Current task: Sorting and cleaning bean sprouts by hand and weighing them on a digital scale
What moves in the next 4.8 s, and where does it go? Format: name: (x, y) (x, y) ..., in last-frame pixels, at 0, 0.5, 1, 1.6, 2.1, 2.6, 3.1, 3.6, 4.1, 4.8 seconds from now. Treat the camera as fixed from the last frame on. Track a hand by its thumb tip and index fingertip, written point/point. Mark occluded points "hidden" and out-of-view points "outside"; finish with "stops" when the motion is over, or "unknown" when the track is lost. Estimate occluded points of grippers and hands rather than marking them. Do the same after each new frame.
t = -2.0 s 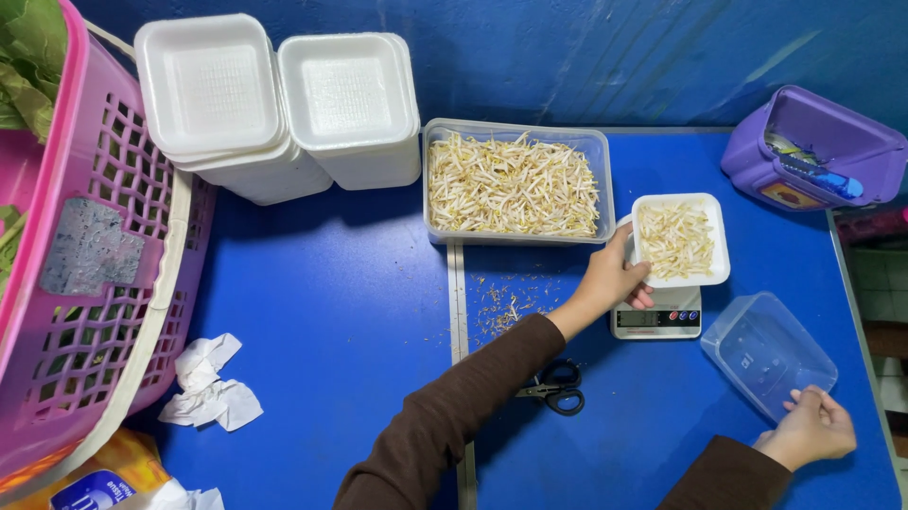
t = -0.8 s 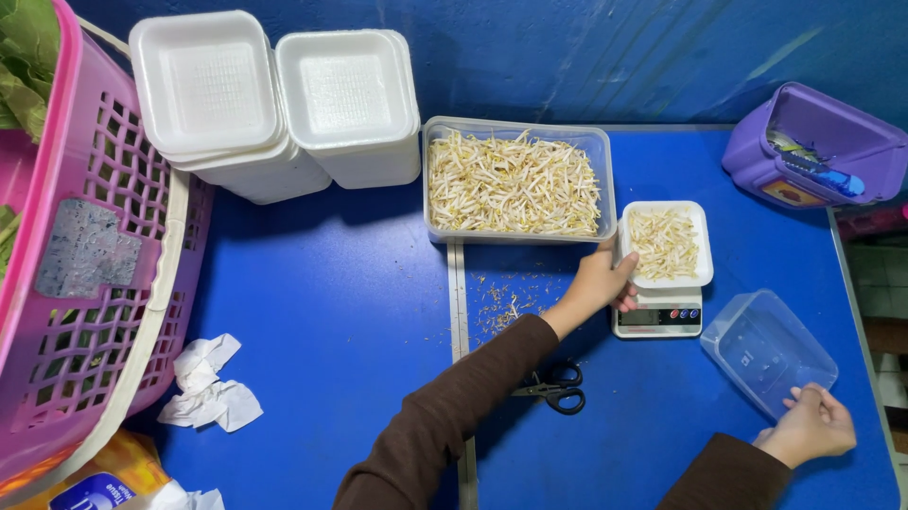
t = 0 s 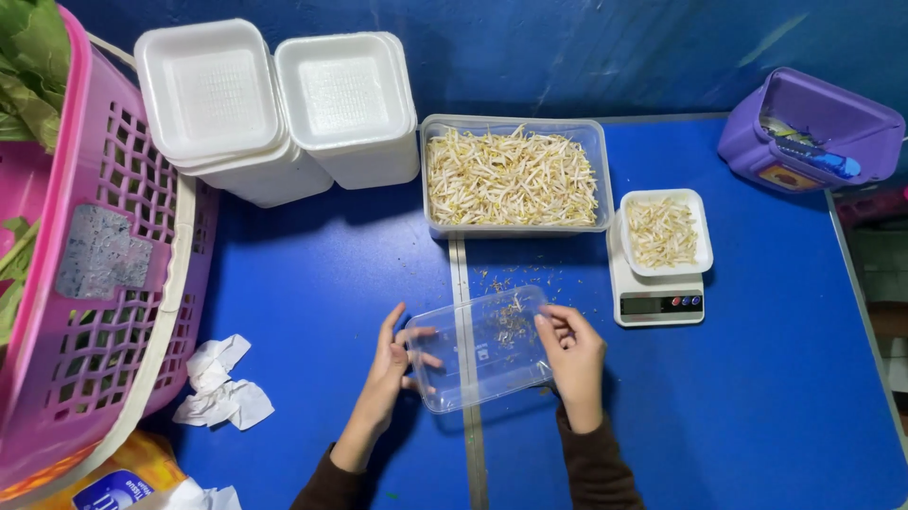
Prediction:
white foam tray of bean sprouts: (665, 231) (665, 231) (665, 231) (665, 231) (665, 231) (667, 232) (657, 273) (552, 318) (352, 293) (321, 267)
small clear plastic container: (482, 347) (418, 316) (397, 297) (393, 296) (396, 295) (398, 295) (311, 305) (306, 316) (344, 320) (358, 310)
left hand: (395, 344)/(402, 304) (361, 302)/(353, 282) (330, 292)/(331, 273) (328, 294)/(323, 269) (336, 296)/(328, 269) (337, 296)/(330, 269) (242, 329)/(235, 303) (231, 340)/(222, 312) (261, 346)/(251, 317) (276, 335)/(266, 308)
right hand: (538, 319)/(540, 310) (566, 301)/(563, 291) (698, 304)/(734, 284) (709, 288)/(738, 274) (720, 253)/(718, 245) (711, 253)/(712, 249) (697, 313)/(701, 310) (600, 335)/(598, 326) (391, 308)/(397, 303) (434, 262)/(415, 267)

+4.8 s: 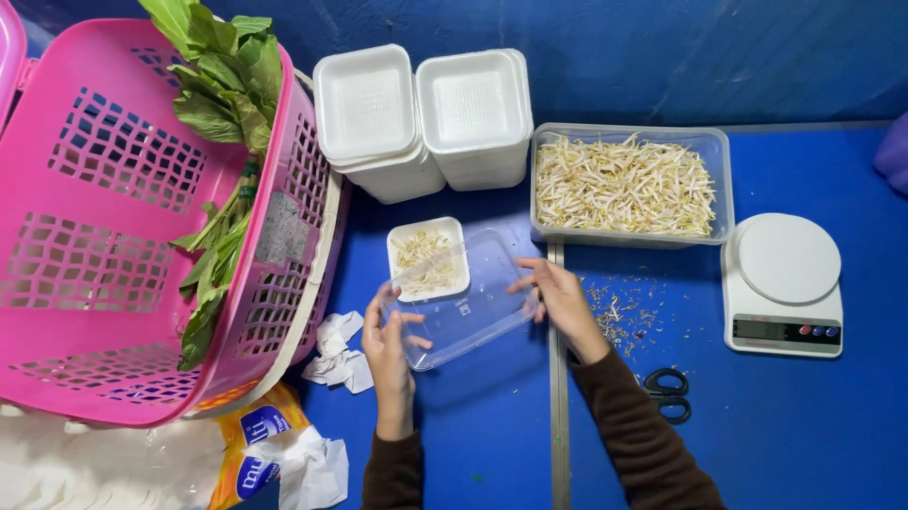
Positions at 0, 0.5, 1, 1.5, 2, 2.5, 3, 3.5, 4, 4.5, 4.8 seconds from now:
small clear plastic container: (460, 299) (801, 285) (817, 252) (806, 244) stops
left hand: (395, 310)/(387, 287) (447, 289)/(433, 264) (391, 273)/(387, 267) stops
right hand: (536, 260)/(515, 264) (888, 295)/(876, 278) (884, 271)/(880, 268) (870, 253)/(866, 247) (870, 255)/(864, 247) outside (814, 329)/(837, 305) (800, 325)/(837, 305) stops

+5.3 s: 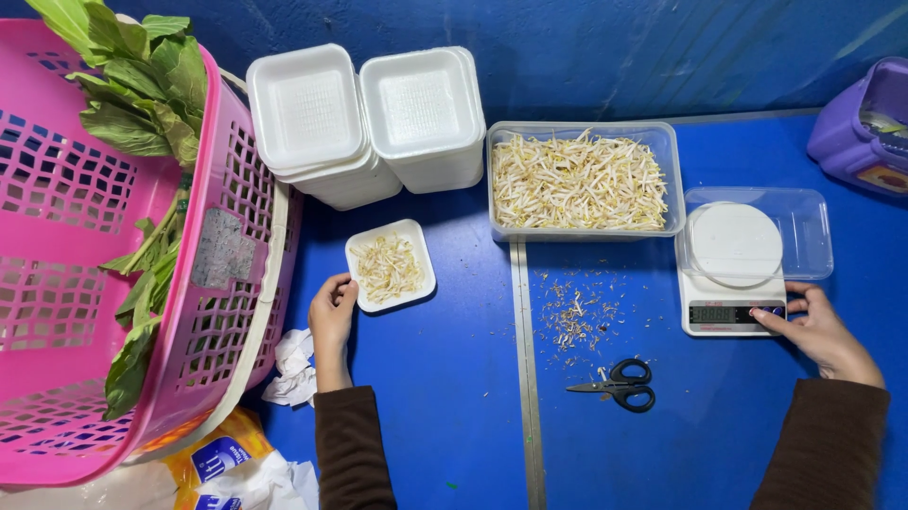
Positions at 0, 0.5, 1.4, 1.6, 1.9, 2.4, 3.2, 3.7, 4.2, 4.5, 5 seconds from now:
right hand: (751, 312)/(786, 286) (752, 311)/(786, 287) (823, 240)/(853, 230) (815, 240)/(848, 229) (821, 236)/(849, 228) (826, 234)/(850, 227) (676, 307)/(674, 299) (550, 347)/(545, 339) (599, 320)/(600, 322) (742, 323)/(748, 317) (783, 331)/(781, 313)

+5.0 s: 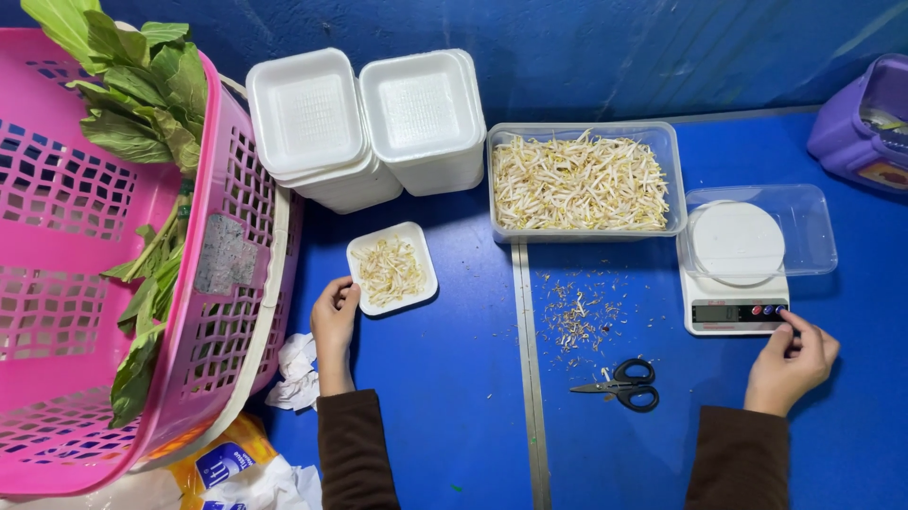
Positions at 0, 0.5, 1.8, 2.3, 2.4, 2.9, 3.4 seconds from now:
pinch of bean sprouts: hidden hidden hidden (571, 176) (588, 172) (619, 162) (548, 250)
left hand: (355, 287)/(357, 281) (355, 289)/(355, 282) (356, 287)/(356, 281) (356, 287)/(356, 282) (350, 285)/(344, 275) (514, 217)/(527, 198) (531, 206)/(577, 198)
right hand: (788, 327)/(786, 308) (790, 328)/(788, 310) (569, 194)/(568, 160) (572, 182)/(574, 172) (588, 177)/(585, 165) (613, 165)/(615, 154) (548, 256)/(543, 235)

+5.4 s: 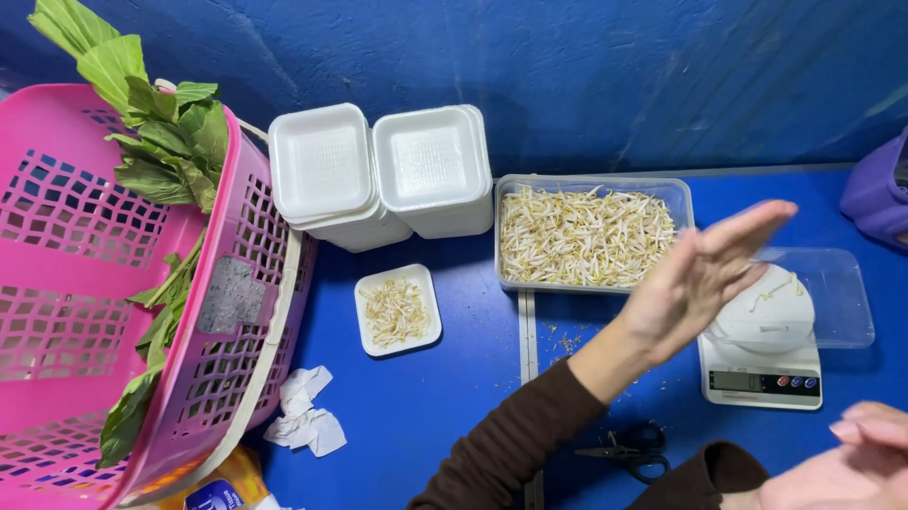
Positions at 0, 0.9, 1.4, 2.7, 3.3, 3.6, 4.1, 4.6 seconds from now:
small handful of bean sprouts: hidden hidden (612, 254) (536, 278) (555, 282) (555, 284) (562, 297) (561, 280)
left hand: (691, 222)/(778, 205) (506, 230)/(540, 213) (536, 246)/(568, 237) (523, 240)/(560, 228) (544, 246)/(579, 236) (546, 248)/(584, 237) (574, 285)/(595, 247) (576, 288)/(592, 249)
right hand: (899, 496)/(858, 424) (594, 246)/(593, 237) (603, 251)/(611, 244) (612, 262)/(618, 252) (587, 275)/(591, 265) (574, 283)/(575, 254) (592, 261)/(596, 253) (601, 262)/(598, 263)

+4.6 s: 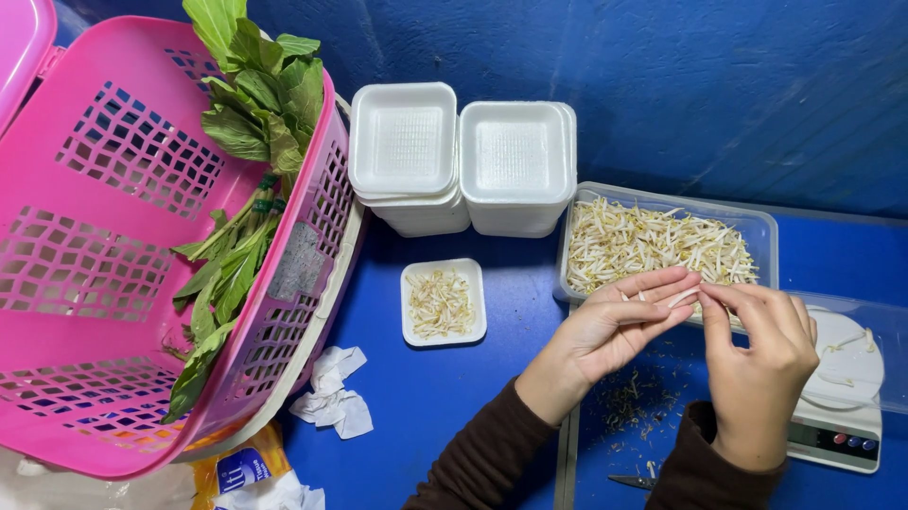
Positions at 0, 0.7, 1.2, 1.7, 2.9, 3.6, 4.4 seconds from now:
small handful of bean sprouts: (641, 300) (640, 315) (792, 313) (839, 353) (839, 353) (839, 353) hidden
single bean sprout: hidden hidden hidden hidden (718, 277) (695, 291) (741, 341)
left hand: (668, 313)/(685, 274) (636, 267)/(690, 271) (780, 246)/(854, 277) (779, 220)/(864, 218) (619, 240)/(656, 230) (685, 279)/(700, 274) (731, 348)/(743, 342)
right hand: (706, 290)/(705, 291) (694, 344)/(689, 341) outside outside (720, 276)/(733, 268) (706, 289)/(722, 285) (751, 329)/(764, 326)

